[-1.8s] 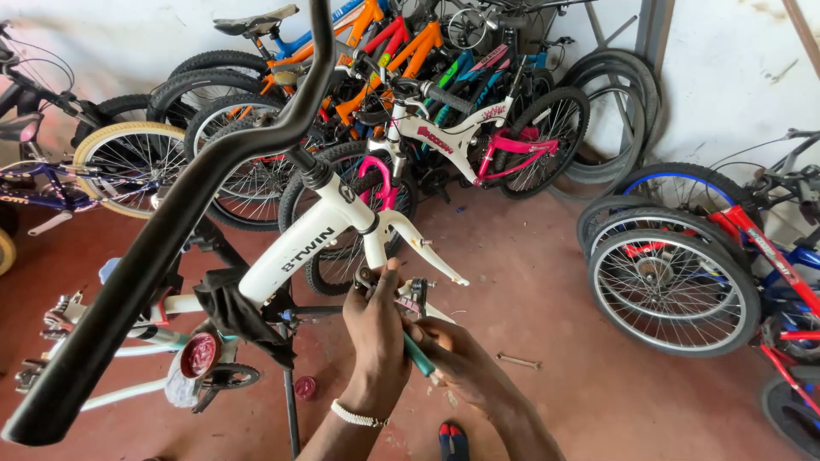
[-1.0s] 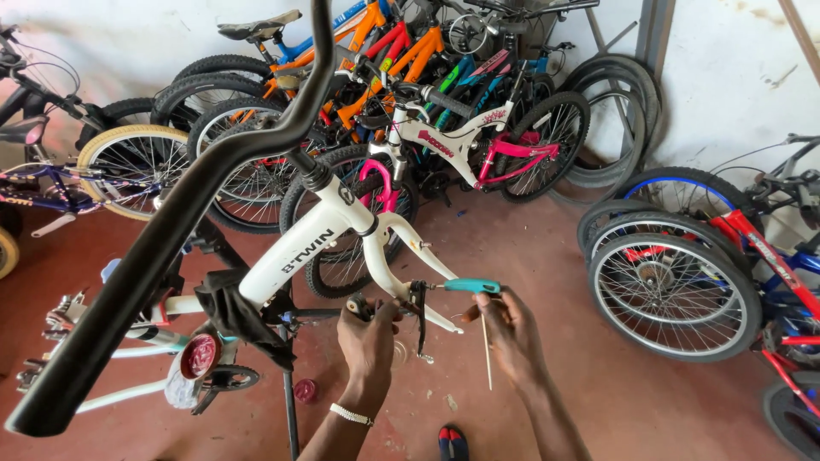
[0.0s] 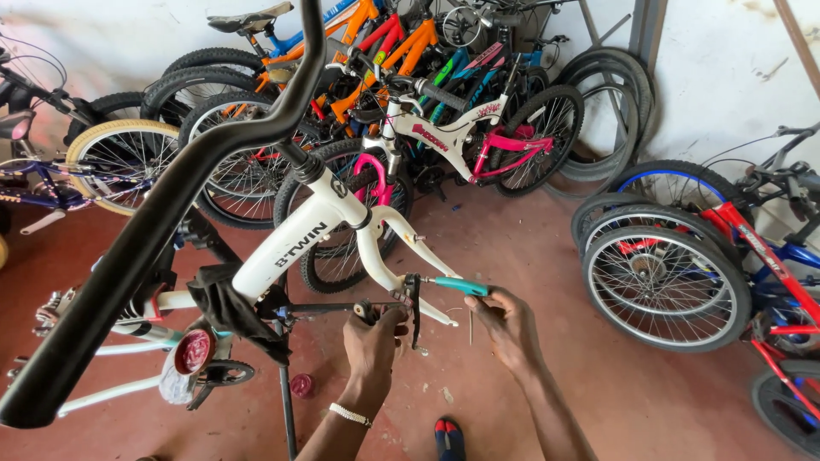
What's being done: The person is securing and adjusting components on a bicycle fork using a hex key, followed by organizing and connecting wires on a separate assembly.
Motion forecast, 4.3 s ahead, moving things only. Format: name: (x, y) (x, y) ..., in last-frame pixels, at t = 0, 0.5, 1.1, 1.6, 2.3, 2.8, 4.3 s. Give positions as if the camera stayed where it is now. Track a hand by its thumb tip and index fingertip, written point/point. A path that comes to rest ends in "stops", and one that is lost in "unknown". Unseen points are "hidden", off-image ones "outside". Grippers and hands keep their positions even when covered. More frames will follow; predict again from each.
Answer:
black brake arm with pad: (365, 312) (369, 319) (367, 351) (363, 372) (390, 375) (406, 356) (371, 432)
left hand: (401, 312)/(394, 326) (406, 311)/(403, 322) (403, 333)/(399, 342) (397, 347)/(393, 354) (440, 366)/(429, 364) (454, 344)/(445, 300) (411, 406)/(398, 390)
right hand: (468, 300)/(468, 299) (462, 304)/(462, 273) (475, 251)/(477, 274) (471, 286)/(490, 292) (475, 261)/(484, 307) (479, 293)/(472, 286) (476, 318)/(460, 280)

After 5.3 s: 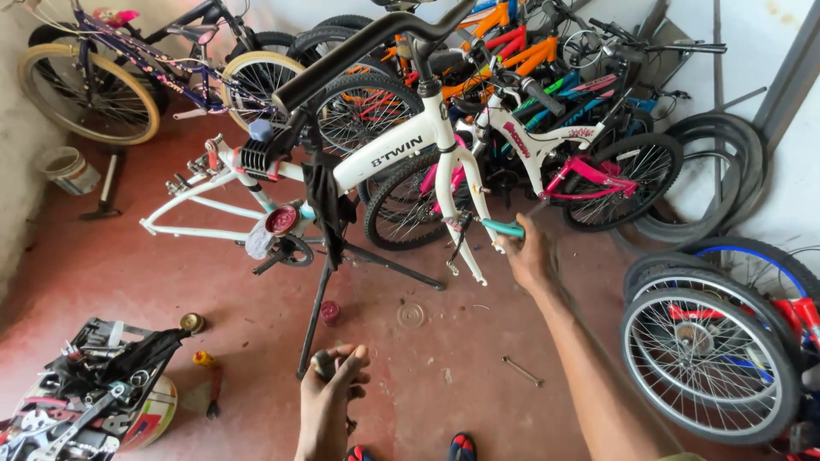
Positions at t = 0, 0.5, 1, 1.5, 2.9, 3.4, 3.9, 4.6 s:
teal T-handle hex key: (504, 229) (487, 246) (488, 242) (494, 235) (498, 241) (499, 233) (500, 245) (497, 246)
left hand: (359, 349)/(355, 350) (421, 130)/(414, 114) (428, 148)/(445, 115) (455, 61)/(457, 57) (432, 61)/(421, 56) stops
right hand: (501, 238)/(518, 215) (485, 258)/(494, 265) (488, 249)/(490, 252) (495, 241)/(494, 252) (520, 220)/(488, 258) (507, 229)/(499, 215) (487, 264)/(488, 276) (493, 284)/(481, 269)

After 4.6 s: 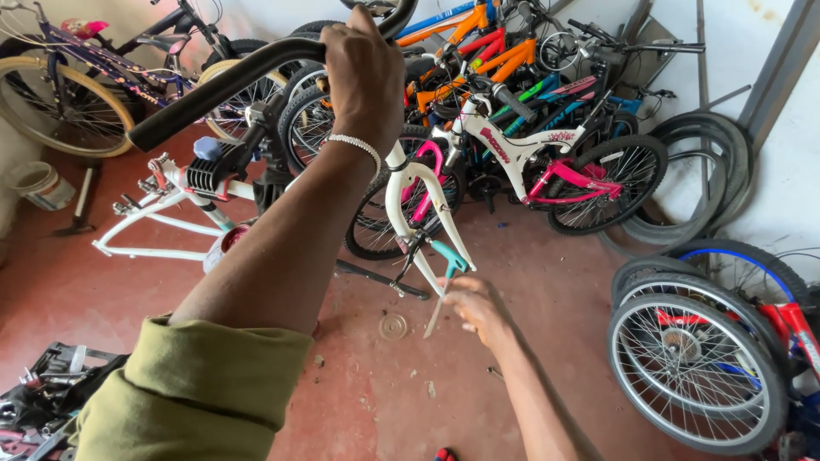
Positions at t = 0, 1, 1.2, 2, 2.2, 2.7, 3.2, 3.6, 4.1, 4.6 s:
left hand: (363, 69)/(352, 58) (366, 69)/(354, 58) (362, 66)/(354, 57) (362, 63)/(352, 49) (365, 67)/(354, 52) (359, 68)/(352, 65) (358, 69)/(354, 65) (360, 67)/(353, 66) (365, 71)/(355, 77) (361, 70)/(358, 81)
right hand: (445, 301)/(435, 284) (450, 250)/(446, 272) (474, 238)/(442, 258) (459, 246)/(475, 250) (448, 262)/(453, 267) (452, 264)/(476, 237) (458, 241)/(444, 277) (451, 248)/(447, 283) (458, 252)/(444, 266) (440, 247)/(454, 265)

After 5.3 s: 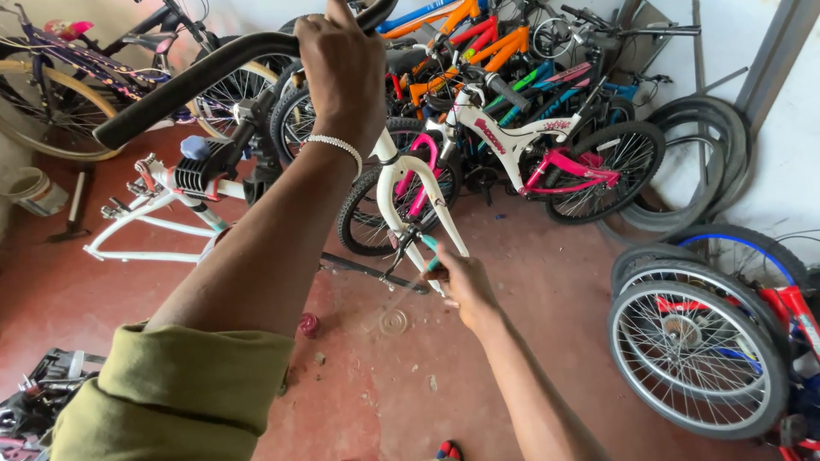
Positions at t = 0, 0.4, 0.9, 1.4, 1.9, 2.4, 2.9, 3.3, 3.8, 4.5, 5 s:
black handlebar with white fork: (340, 38) (338, 39) (337, 43) (335, 44) (333, 49) stops
right hand: (437, 244)/(427, 269) (442, 242)/(435, 260) (447, 254)/(442, 248) (454, 245)/(438, 280) (437, 244)/(422, 280) (458, 254)/(449, 257) (437, 237)/(448, 265) (455, 241)/(447, 280) (445, 246)/(426, 260) (417, 243)/(441, 273) (455, 249)/(456, 273)

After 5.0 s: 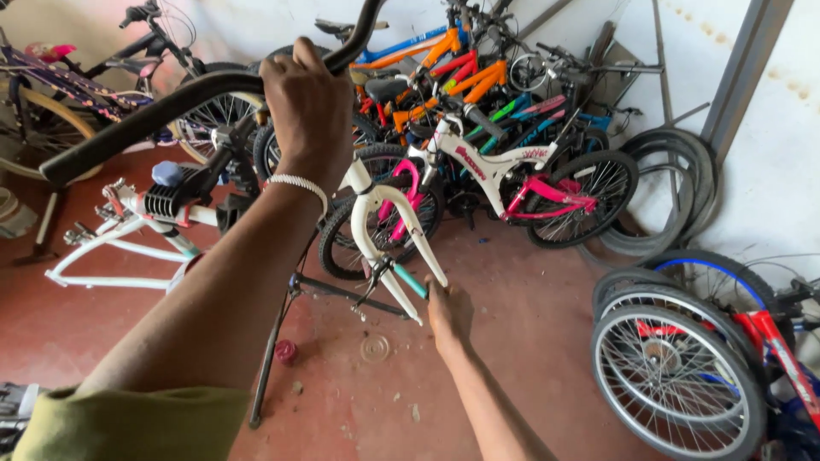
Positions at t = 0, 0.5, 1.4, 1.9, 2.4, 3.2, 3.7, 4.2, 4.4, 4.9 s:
teal T-handle hex key: (411, 282) (410, 279) (408, 282) (414, 280) (437, 295) (416, 284) (393, 296) (408, 303) (428, 296) (436, 276)
black handlebar with white fork: (305, 79) (306, 76) (309, 73) (308, 75) (300, 73) (307, 98) (302, 84) stops
black brake arm with pad: hidden hidden hidden hidden hidden hidden (378, 256) (385, 283) (398, 285) (414, 263)
left hand: (313, 93)/(309, 91) (318, 100)/(306, 93) (314, 96)/(306, 86) (322, 91)/(310, 87) (326, 96)/(324, 92) (305, 134)/(305, 122) (393, 252)/(383, 244) (369, 261)/(385, 251) (382, 255)/(397, 246) (396, 246)/(412, 239)
right hand: (430, 275)/(432, 300) (414, 284)/(431, 324) (422, 267)/(405, 283) (422, 268)/(403, 282) (432, 271)/(432, 295) (412, 268)/(408, 274) (394, 261)/(383, 256) (375, 298)/(384, 284) (410, 287)/(413, 293) (416, 281)/(418, 269)

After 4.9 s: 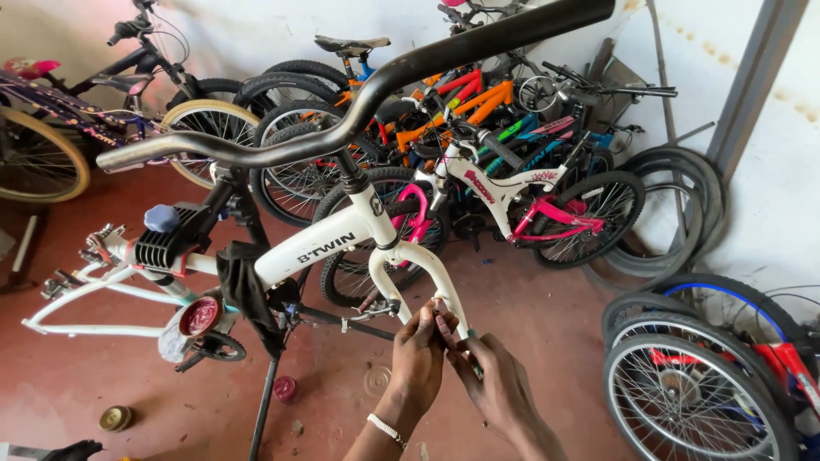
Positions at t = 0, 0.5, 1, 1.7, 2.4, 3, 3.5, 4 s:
teal T-handle hex key: (474, 348) (491, 324) (502, 338) (493, 341) (487, 329) (475, 355) (487, 331) (482, 325)
black brake arm with pad: (447, 332) (452, 333) (452, 323) (453, 313) (445, 307) (448, 316) (446, 309) (441, 307)
left hand: (426, 311)/(443, 301) (423, 309)/(444, 306) (438, 328)/(441, 304) (434, 320)/(436, 301) (432, 320)/(430, 299) (435, 318)/(432, 296) (437, 322)/(424, 293) (435, 316)/(429, 298)
right hand: (452, 355)/(452, 339) (474, 341)/(471, 332) (474, 325)/(476, 338) (475, 307)/(473, 328) (468, 289)/(471, 310) (467, 317)/(458, 330) (459, 301)/(472, 314) (451, 293)/(468, 316)

